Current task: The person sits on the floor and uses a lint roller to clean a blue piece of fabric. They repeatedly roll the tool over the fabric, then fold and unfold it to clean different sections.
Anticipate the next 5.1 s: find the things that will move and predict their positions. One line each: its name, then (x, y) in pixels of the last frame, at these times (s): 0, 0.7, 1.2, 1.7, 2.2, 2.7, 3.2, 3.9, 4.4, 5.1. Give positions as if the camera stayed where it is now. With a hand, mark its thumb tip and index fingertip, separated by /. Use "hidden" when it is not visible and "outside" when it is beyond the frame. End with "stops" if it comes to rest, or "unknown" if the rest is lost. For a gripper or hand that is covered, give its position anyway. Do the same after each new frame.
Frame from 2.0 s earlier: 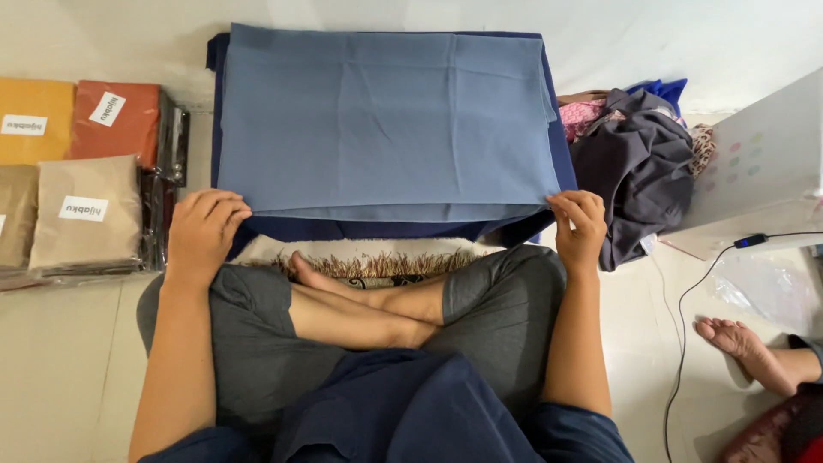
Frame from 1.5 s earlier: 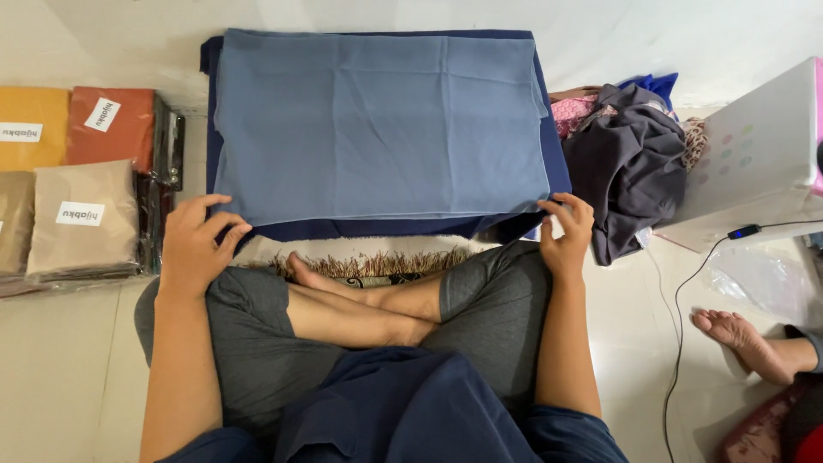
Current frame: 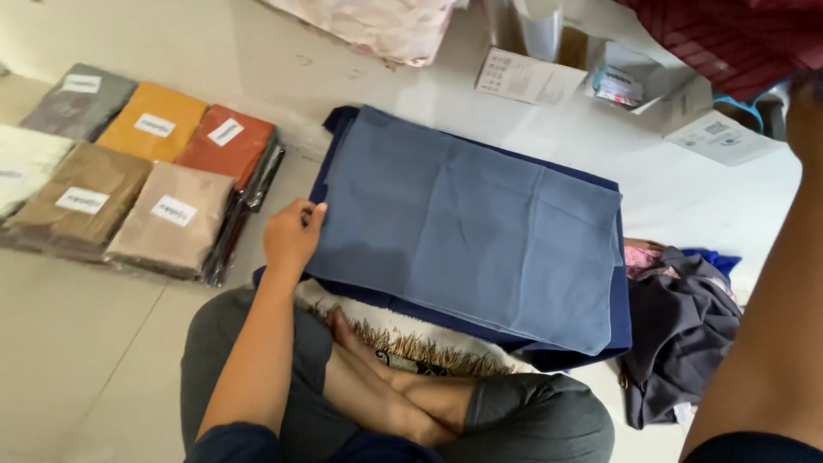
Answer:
teal lint roller: (739, 116) (753, 109) (768, 101) (557, 164) (389, 213) (430, 278) (455, 172) (497, 314) (526, 164) (574, 312)
left hand: (323, 206)/(316, 219) (327, 203)/(325, 215) (327, 202)/(322, 222) (324, 211)/(321, 216) (324, 209)/(316, 214) (318, 212)/(313, 217) (315, 214)/(312, 220) (386, 208)/(372, 182) (414, 246)/(398, 200) (414, 249)/(397, 198)
right hand: (781, 70)/(790, 99) (774, 64)/outside outside unknown

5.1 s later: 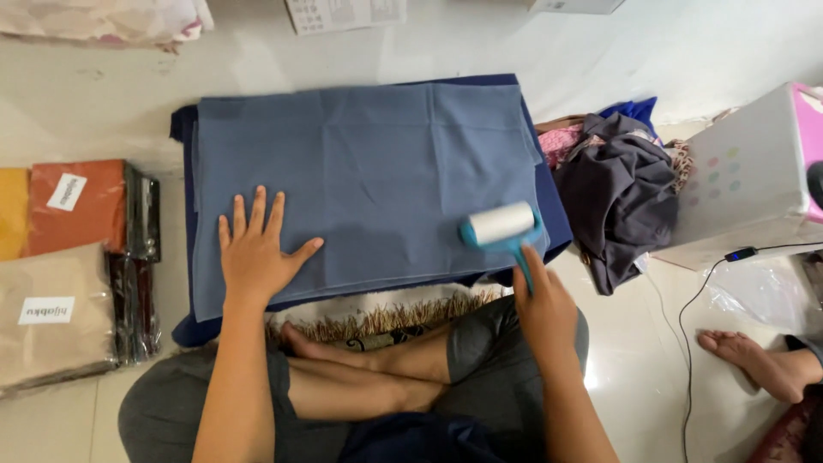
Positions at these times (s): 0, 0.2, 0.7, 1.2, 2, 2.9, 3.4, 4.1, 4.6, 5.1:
blue-grey fabric: (366, 193) (366, 193) (366, 193) (366, 193) (366, 193) (381, 202) (385, 206) (394, 192) (382, 171) (383, 179)
teal lint roller: (505, 235) (480, 143) (506, 177) (569, 204) hidden outside stops
left hand: (321, 244)/(280, 197) (324, 244)/(283, 199) (323, 242)/(283, 199) (320, 243)/(282, 199) (264, 307)/(259, 262) (181, 292)/(188, 290) (191, 222)/(196, 224) (184, 130)/(178, 140) (242, 139)/(225, 143) (225, 148)/(220, 158)
right hand: (515, 271)/(519, 249) (489, 172)/(497, 154) (513, 207)/(519, 186) (590, 241)/(603, 216) (511, 242)/(526, 212) (580, 269)/(571, 260) (549, 197)/(545, 192) (570, 116)/(565, 108) (517, 113)/(517, 107) (529, 133)/(529, 131)

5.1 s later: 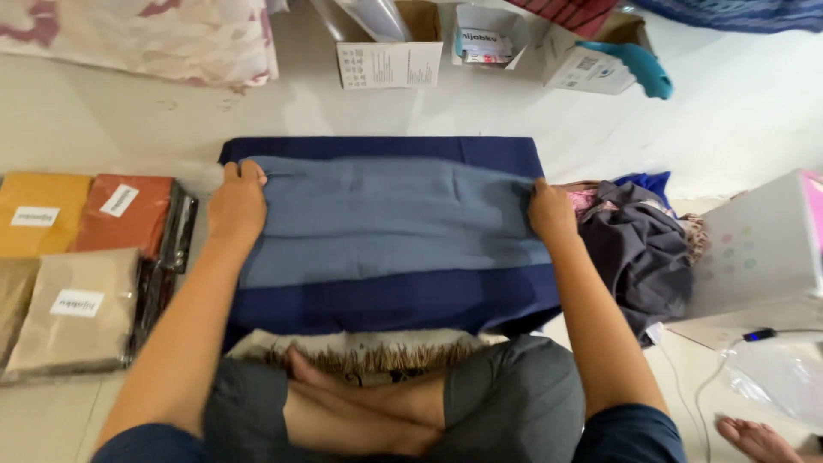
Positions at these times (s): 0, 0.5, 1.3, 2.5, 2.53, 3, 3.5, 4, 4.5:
blue-grey fabric: (396, 219) (406, 454) (393, 380) (392, 266) (391, 271) (400, 287) stops
teal lint roller: (633, 62) (633, 62) (633, 62) (633, 62) (633, 62) (633, 62) (463, 154) (322, 230) (311, 220)
left hand: (259, 175)/(253, 184) (210, 382)/(209, 390) (166, 220)/(166, 214) (285, 235)/(275, 207) (283, 236)/(274, 207) (229, 249)/(218, 229) (233, 293)/(233, 314) (257, 288)/(250, 275) (254, 285)/(255, 278)
right hand: (538, 191)/(538, 190) (577, 351)/(570, 342) (614, 206)/(616, 196) (500, 247)/(502, 219) (510, 246)/(513, 219) (658, 67)/(687, 38) unknown

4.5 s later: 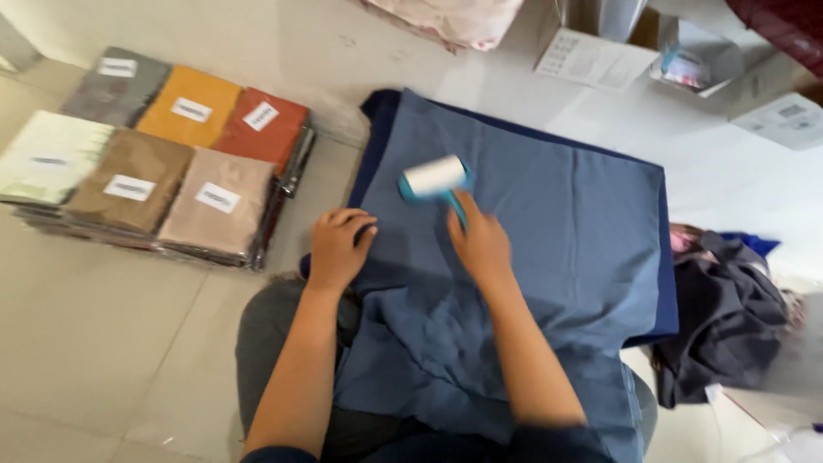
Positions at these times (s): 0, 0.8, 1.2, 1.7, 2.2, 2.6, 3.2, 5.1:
teal lint roller: (438, 185) (488, 133) (543, 303) (543, 142) (581, 321) (583, 165) (623, 334) outside
left hand: (373, 230)/(374, 224) (428, 221)/(419, 193) (430, 219)/(421, 190) (423, 219)/(415, 188) (425, 219)/(415, 188) (425, 222)/(417, 196) (425, 225)/(417, 196) (356, 255)/(343, 268)
right hand: (452, 219)/(455, 198) (488, 162)/(497, 144) (550, 343)/(558, 316) (542, 170)/(557, 150) (580, 359)/(596, 336) (581, 196)/(594, 177) (620, 371)/(636, 345) (744, 292)/(740, 308)

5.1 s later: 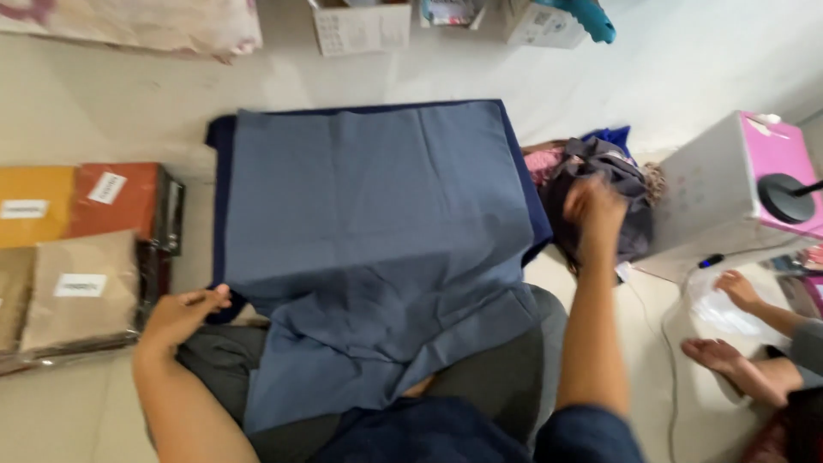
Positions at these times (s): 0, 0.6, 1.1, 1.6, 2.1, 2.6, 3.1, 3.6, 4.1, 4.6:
blue-grey fabric: (383, 251) (380, 247) (372, 252) (380, 222) (384, 206) (377, 206) (376, 225) (369, 222) (366, 202) (366, 202)
teal lint roller: (585, 15) (585, 15) (585, 15) (585, 15) (585, 15) (585, 15) (585, 15) (585, 15) (585, 15) (547, 96)
left hand: (227, 281)/(226, 298) (257, 312)/(242, 309) (200, 267)/(195, 266) (192, 108)/(195, 113) (244, 103)/(235, 106) (204, 101)/(194, 105) (233, 268)/(217, 285) (226, 271)/(222, 282) (227, 268)/(230, 287) (218, 269)/(222, 287)
right hand: (580, 177)/(583, 191) (500, 269)/(502, 260) (555, 224)/(558, 229) (541, 89)/(548, 109) (494, 92)/(503, 98) (540, 114)/(545, 116) (518, 245)/(534, 241) (536, 221)/(548, 216) outside (532, 146)/(555, 122)

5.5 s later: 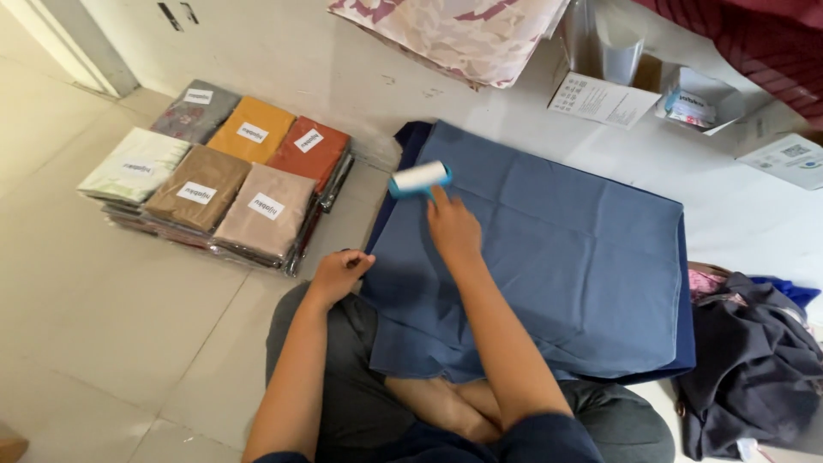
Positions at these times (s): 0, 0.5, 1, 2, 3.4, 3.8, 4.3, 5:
teal lint roller: (423, 184) (512, 262) (488, 167) (555, 205) (648, 320) (650, 201) (665, 356) (715, 195)
left hand: (371, 256)/(371, 266) (374, 259)/(369, 274) (368, 260)/(367, 269) (367, 260)/(364, 272) (362, 257)/(348, 279) (361, 258)/(350, 278) (355, 255)/(340, 274) (361, 252)/(344, 274)
right hand: (432, 208)/(435, 193) (518, 295)/(526, 275) (490, 194)/(496, 180) (550, 236)/(561, 221) (640, 358)/(656, 338) (641, 224)/(653, 212) (658, 396)/(676, 377) (719, 232)/(731, 212)

